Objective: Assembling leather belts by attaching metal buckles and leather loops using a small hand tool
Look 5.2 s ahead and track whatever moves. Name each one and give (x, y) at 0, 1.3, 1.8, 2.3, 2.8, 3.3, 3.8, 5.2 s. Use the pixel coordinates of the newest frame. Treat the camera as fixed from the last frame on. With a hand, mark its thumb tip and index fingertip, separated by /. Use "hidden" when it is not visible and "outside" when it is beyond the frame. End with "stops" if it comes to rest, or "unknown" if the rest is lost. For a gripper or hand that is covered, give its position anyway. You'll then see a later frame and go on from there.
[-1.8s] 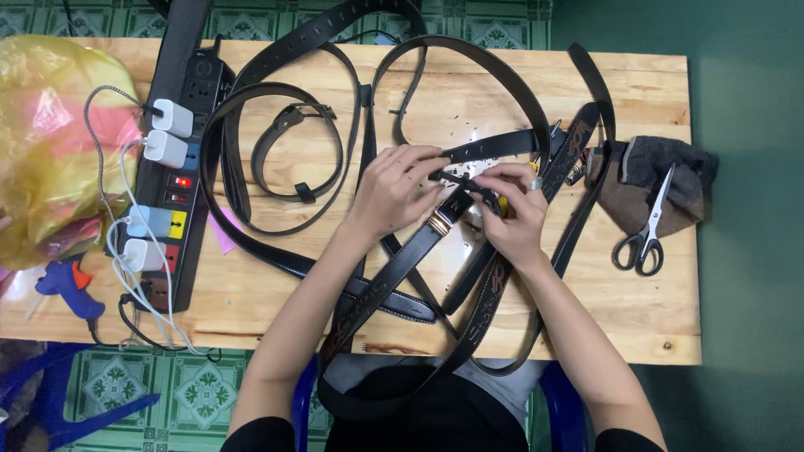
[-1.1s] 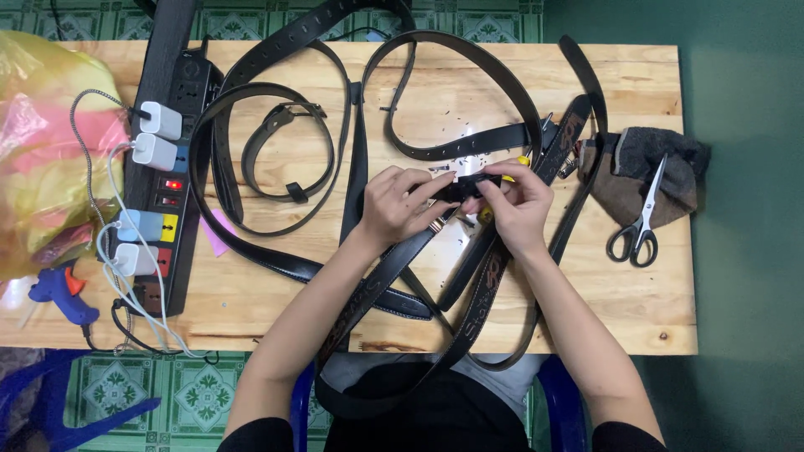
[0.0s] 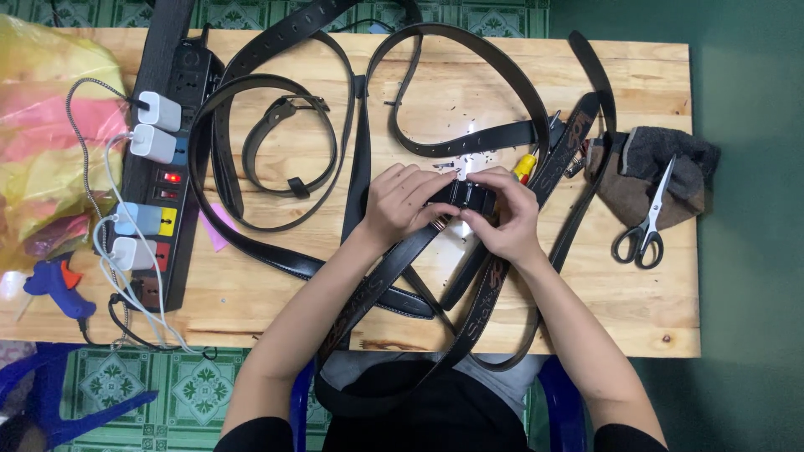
black metal belt buckle: (471, 196) (471, 167) (466, 168) (461, 169) (462, 170) (464, 171) (455, 173) (464, 173)
left hand: (460, 210)/(459, 171) (455, 194)/(460, 172) (460, 197)/(461, 175) (458, 199)/(459, 174) (460, 197)/(460, 176) (459, 193)/(459, 178) (452, 187)/(452, 171) (459, 194)/(453, 167)
right hand: (458, 210)/(468, 174) (453, 193)/(467, 179) (453, 193)/(469, 182) (450, 190)/(464, 179) (453, 190)/(469, 182) (452, 190)/(469, 189) (449, 193)/(475, 192) (461, 192)/(476, 171)

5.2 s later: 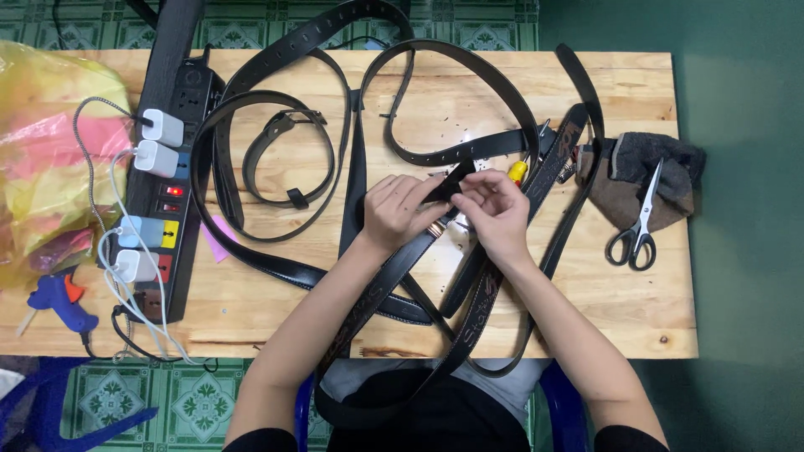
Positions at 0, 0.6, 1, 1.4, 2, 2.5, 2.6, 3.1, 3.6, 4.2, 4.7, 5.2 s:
black metal belt buckle: (456, 180) (458, 178) (468, 175) (471, 173) (462, 182) (451, 185) (451, 186) (455, 181) (462, 178) (452, 189) (455, 184) (452, 193)
left hand: (452, 200)/(445, 174) (447, 197)/(440, 171) (441, 194)/(427, 162) (438, 175)/(425, 158) (456, 210)/(452, 180) (445, 203)/(440, 177) (446, 205)/(441, 176) (441, 194)/(450, 181) (441, 197)/(455, 185) (450, 201)/(447, 177) (445, 191)/(443, 189) (445, 199)/(441, 198)
right hand: (454, 199)/(468, 178) (459, 190)/(469, 183) (453, 194)/(457, 180) (454, 190)/(479, 169) (467, 189)/(478, 186) (462, 198)/(474, 187) (461, 198)/(474, 189) (457, 195)/(471, 194) (460, 193)/(473, 187) (463, 195)/(470, 191) stops

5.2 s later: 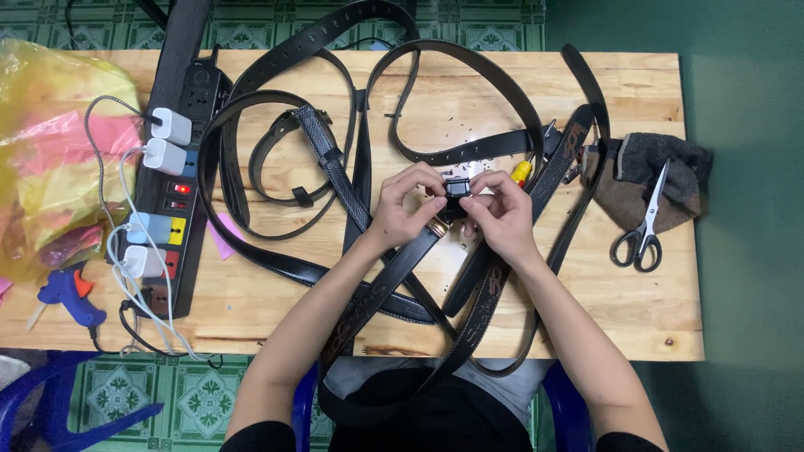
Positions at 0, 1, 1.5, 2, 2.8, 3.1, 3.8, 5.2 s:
black metal belt buckle: (456, 190) (461, 187) (460, 189) (459, 194) (458, 189) (456, 188) (437, 183) (431, 203)
left hand: (449, 195)/(445, 195) (451, 191)/(447, 193) (449, 191)/(447, 193) (448, 195)/(445, 198) (450, 189)/(458, 177) (446, 184)/(456, 177) (434, 172)/(446, 167) (445, 195)/(449, 192)
right hand: (465, 199)/(474, 194) (467, 198)/(477, 193) (465, 199)/(477, 195) (463, 203)/(476, 203) (460, 198)/(467, 179) (478, 189)/(469, 174) (478, 188)/(480, 163) (452, 207)/(440, 213)

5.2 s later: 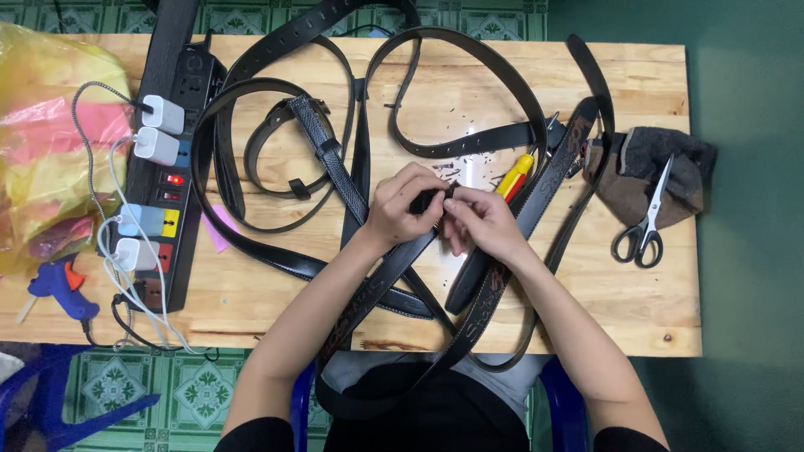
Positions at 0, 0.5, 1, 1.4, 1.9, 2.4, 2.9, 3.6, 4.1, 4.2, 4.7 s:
black metal belt buckle: (431, 198) (415, 171) (413, 172) (431, 191) (426, 186) (422, 173) (426, 182) (421, 183) (429, 200) (430, 198) (410, 184)
left hand: (445, 190)/(449, 188) (412, 159)/(422, 158) (409, 158)/(421, 160) (441, 180)/(444, 178) (431, 175)/(435, 177) (417, 158)/(420, 159) (435, 171)/(433, 173) (423, 164)/(423, 169) (446, 189)/(442, 193) (444, 187)/(438, 192) (421, 165)/(417, 176)
right hand: (452, 203)/(440, 209) (523, 163)/(523, 212) (523, 167)/(517, 214) (453, 200)/(454, 172) (477, 195)/(470, 156) (513, 167)/(462, 169) (454, 204)/(457, 175) (507, 167)/(505, 211) (447, 206)/(449, 188) (460, 207)/(453, 177) (504, 171)/(507, 217)

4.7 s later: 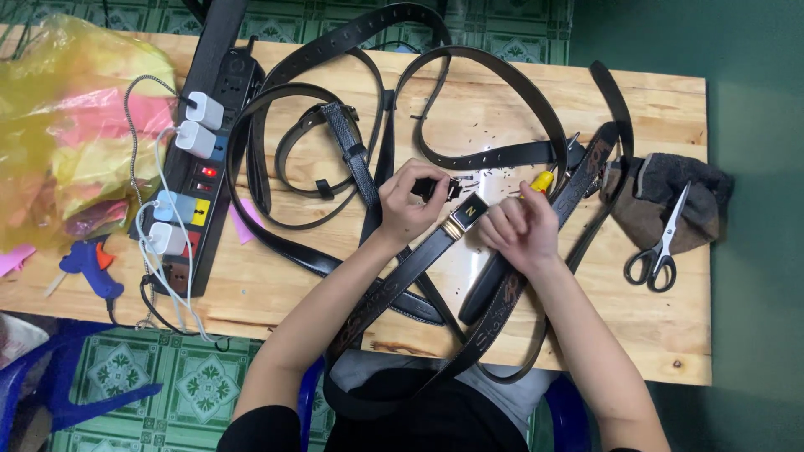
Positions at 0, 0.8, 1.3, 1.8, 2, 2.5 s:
left hand: (447, 172)/(442, 181) (441, 167)/(434, 178) (458, 185)/(450, 192) (440, 166)/(432, 174) (463, 183)/(456, 188) (452, 175)/(453, 181)
right hand: (524, 184)/(524, 228) (521, 189)/(478, 166) (480, 213)/(480, 175) (504, 194)/(490, 178) (469, 213)/(472, 193) (492, 208)/(491, 168)

